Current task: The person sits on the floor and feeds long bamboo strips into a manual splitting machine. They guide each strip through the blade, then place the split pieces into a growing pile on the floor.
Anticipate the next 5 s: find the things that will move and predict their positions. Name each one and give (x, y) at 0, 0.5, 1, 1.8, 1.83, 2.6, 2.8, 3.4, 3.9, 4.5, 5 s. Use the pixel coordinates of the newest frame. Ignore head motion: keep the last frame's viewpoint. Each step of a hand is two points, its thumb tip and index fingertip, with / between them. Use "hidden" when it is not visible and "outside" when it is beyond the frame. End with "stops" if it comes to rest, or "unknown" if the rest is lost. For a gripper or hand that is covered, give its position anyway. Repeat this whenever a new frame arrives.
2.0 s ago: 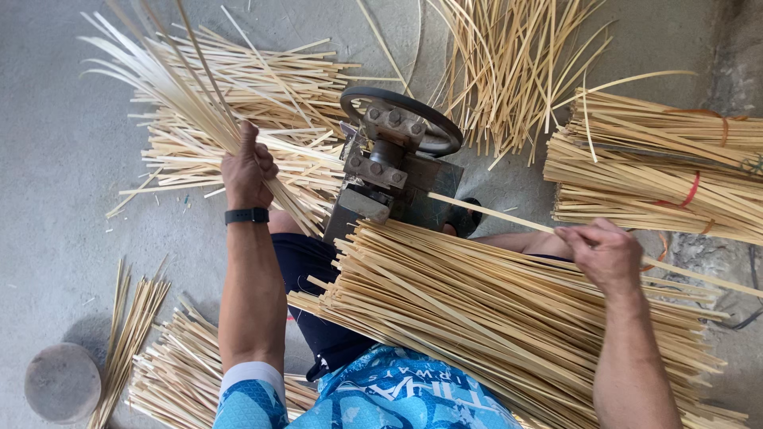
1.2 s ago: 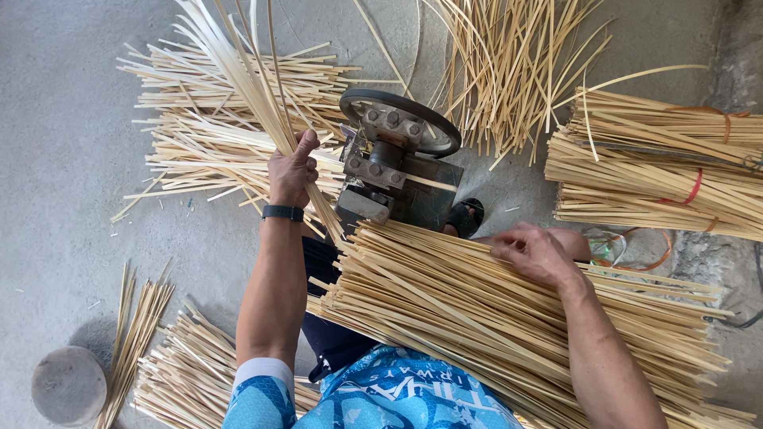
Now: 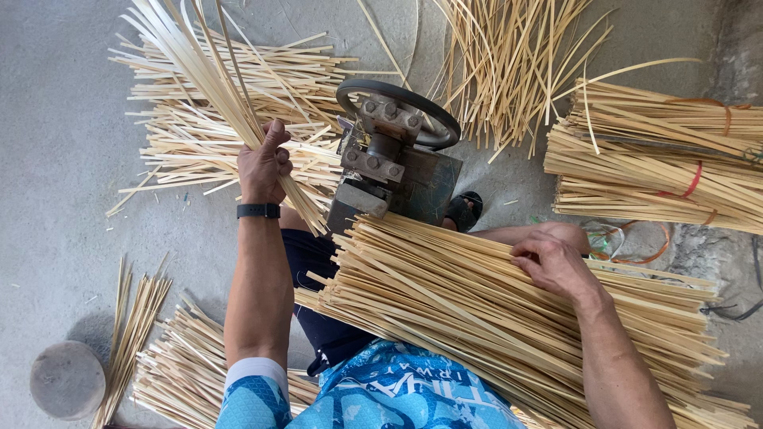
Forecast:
bunch of thin split bamboo strips: (232, 105) (235, 104) (260, 103) (225, 104) (224, 105) (240, 102) (249, 104) (268, 102) (214, 106) (263, 102) (254, 101)
long bamboo strip: hidden (585, 243) (494, 207) (176, 77) (175, 78) hidden hidden hidden hidden hidden hidden
long bamboo strip: hidden hidden hidden hidden hidden (575, 235) (484, 205) (203, 83) hidden hidden hidden
long bamboo strip: hidden hidden hidden hidden hidden (580, 247) (579, 244) (571, 246) (546, 225) hidden hidden
left hand: (277, 122)/(279, 126) (281, 125)/(282, 128) (311, 130)/(308, 128) (263, 111)/(272, 117) (259, 111)/(270, 117) (273, 120)/(282, 126) (289, 125)/(289, 131) (302, 118)/(306, 124) (251, 115)/(262, 125) (303, 122)/(305, 124) (291, 121)/(294, 124)
right hand: (518, 261)/(515, 252) (560, 235)/(561, 227) (506, 217)/(506, 210) (508, 251)/(507, 248) (513, 250)/(512, 247) (521, 223)/(524, 214) (487, 215)/(492, 203) (522, 238)/(523, 229) (500, 220)/(501, 209) (509, 254)/(508, 248) (553, 247)/(550, 240)

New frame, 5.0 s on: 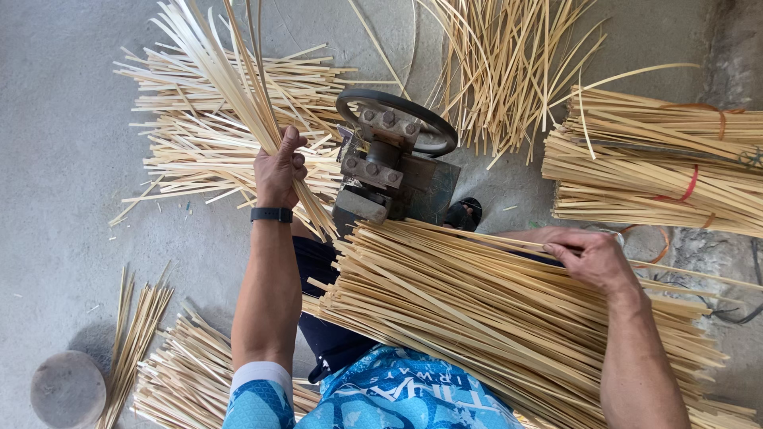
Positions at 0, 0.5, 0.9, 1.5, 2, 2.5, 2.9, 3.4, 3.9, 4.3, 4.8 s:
bunch of thin split bamboo strips: (254, 110) (261, 106) (269, 108) (264, 102) (263, 107) (264, 111) (262, 112) (262, 108) (271, 108) (255, 109) (235, 115)
long bamboo strip: (584, 254) (536, 228) (328, 153) hidden hidden hidden hidden hidden hidden hidden hidden
long bamboo strip: hidden hidden hidden (586, 241) (578, 232) (412, 180) hidden hidden hidden hidden hidden
long bamboo strip: hidden hidden hidden hidden hidden hidden (558, 246) (576, 238) (296, 134) (171, 88) hidden
left hand: (290, 129)/(293, 131) (306, 131)/(303, 131) (310, 130)/(309, 131) (307, 130)/(306, 131) (304, 134)/(302, 134) (304, 134)/(302, 133) (301, 131)/(299, 132) (303, 132)/(299, 131) (304, 129)/(309, 135) (285, 125)/(291, 131) (267, 129)/(275, 132)
right hand: (551, 249)/(548, 243) (512, 225)/(512, 221) (533, 268)/(535, 262) (514, 221)/(516, 217) (501, 212)/(508, 210) (501, 239)/(506, 230) (522, 245)/(523, 238) (519, 226)/(520, 219) (501, 254)/(503, 245) (521, 259)/(523, 257) (559, 254)/(557, 248)

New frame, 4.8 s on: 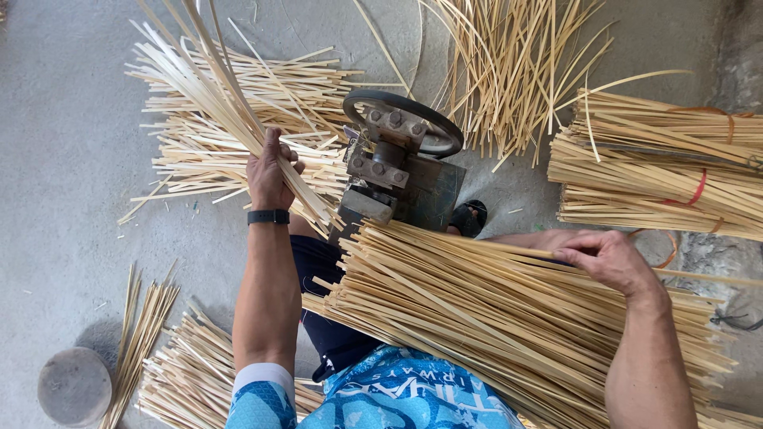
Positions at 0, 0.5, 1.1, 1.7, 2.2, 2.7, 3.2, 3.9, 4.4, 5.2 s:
bunch of thin split bamboo strips: (238, 117) (263, 112) (276, 111) (218, 120) (252, 116) (252, 102) (253, 90) (213, 135) (177, 154) (149, 119)
long bamboo strip: (584, 259) (568, 240) (281, 130) hidden hidden hidden hidden hidden hidden hidden
long bamboo strip: hidden (568, 257) (572, 259) (587, 246) (440, 194) (201, 91) (224, 149) hidden hidden hidden
left hand: (270, 130)/(278, 134) (305, 134)/(302, 133) (303, 131)/(314, 138) (242, 125)/(259, 137) (272, 137)/(283, 139) (275, 116)/(284, 124) (257, 183)/(266, 176) (219, 231)/(229, 228) (177, 252)/(205, 250) (255, 173)/(268, 158)
right hand: (561, 256)/(559, 251) (517, 226)/(518, 221) (509, 244)/(516, 235) (544, 238)/(544, 229) (492, 219)/(491, 209) (497, 221)/(498, 214) (312, 147)/(281, 139) (560, 15)/(579, 24) (676, 18)/(655, 16) (312, 238)/(311, 196)

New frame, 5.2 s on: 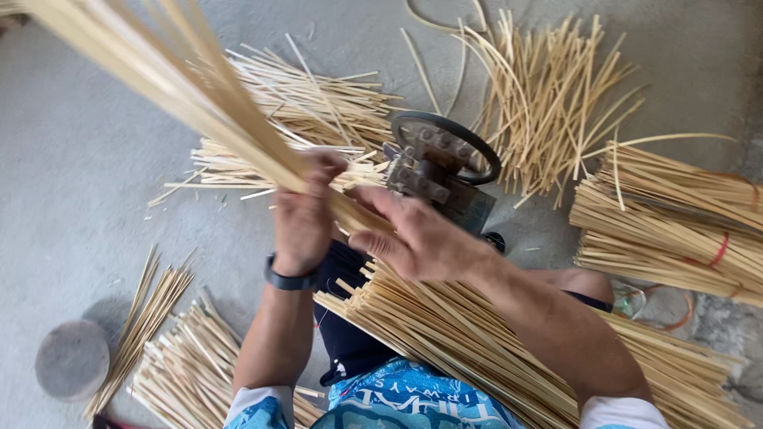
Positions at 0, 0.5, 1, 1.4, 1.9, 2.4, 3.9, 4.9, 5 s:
bunch of thin split bamboo strips: (209, 113) (600, 93) (536, 115) stops
handful of pale bamboo strips: (287, 168) (287, 168) (287, 168) (287, 168) (269, 164) (281, 169) (277, 127) stops
left hand: (318, 172)/(329, 161) (447, 250)/(457, 212) (285, 212)/(288, 204) (288, 165)/(284, 183) (330, 175)/(340, 200) (333, 190)/(329, 197) (330, 114)/(335, 134) (294, 213)/(297, 208) (298, 213)/(300, 207)
right hand: (362, 237)/(359, 201) (589, 167)/(573, 163) (497, 249)/(498, 237) (490, 291)/(482, 280) (500, 317)/(500, 306) (510, 319)/(506, 314) (484, 281)/(474, 281) (523, 294)/(514, 279) (512, 294)/(510, 290)

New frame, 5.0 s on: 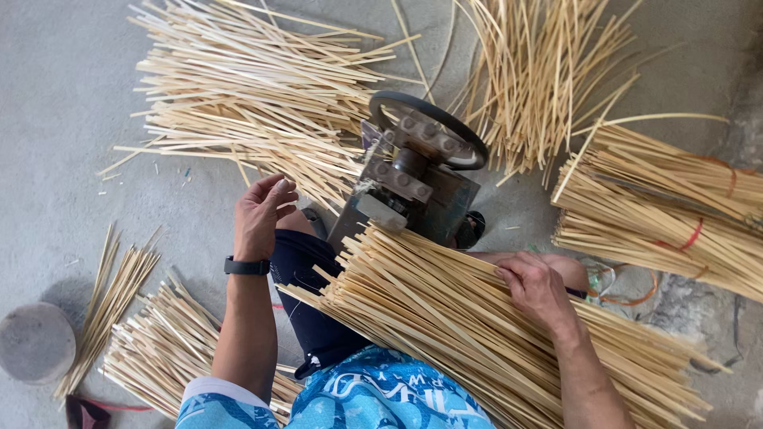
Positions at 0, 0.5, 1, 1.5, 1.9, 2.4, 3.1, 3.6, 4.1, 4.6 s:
long bamboo strip: hidden (588, 279) (375, 168) hidden hidden hidden hidden hidden hidden hidden
long bamboo strip: hidden hidden hidden (597, 278) (421, 192) hidden hidden hidden hidden hidden
long bamboo strip: hidden hidden hidden (559, 288) (550, 274) (585, 276) (343, 154) hidden hidden hidden
long bamboo strip: hidden hidden hidden hidden hidden hidden hidden (575, 273) (576, 267) (378, 169)
left hand: (282, 184)/(284, 177) (316, 163)/(317, 155) (327, 138)/(328, 134) (314, 142)/(316, 137) (328, 140)/(329, 135) (323, 138)/(324, 134) (320, 139)/(322, 135) (316, 139)/(318, 135) (316, 139)/(317, 134) (323, 141)/(317, 138)
right hand: (499, 268)/(498, 263) (500, 238)/(499, 236) (501, 269)/(507, 261) (550, 262)/(554, 254) (507, 256)/(518, 243) (540, 264)/(543, 254) (498, 282)/(499, 272) (557, 269)/(551, 262) (522, 250)/(526, 242) (517, 269)/(523, 259)

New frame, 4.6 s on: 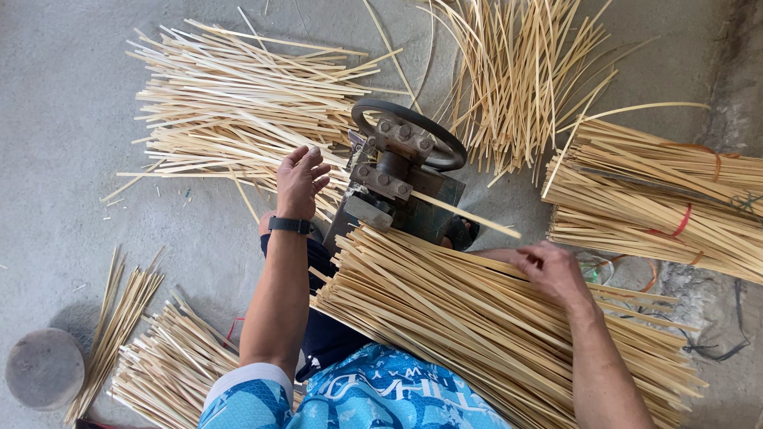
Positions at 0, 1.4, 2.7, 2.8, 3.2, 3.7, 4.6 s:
long bamboo strip: hidden hidden (541, 276) (566, 275) (581, 266) (582, 259) (278, 136)
right hand: (512, 265)/(518, 255) (507, 270)/(513, 259) (526, 273)/(524, 270) (539, 265)/(536, 260) (532, 254)/(532, 250) (539, 250)/(539, 244) (504, 275)/(504, 270)

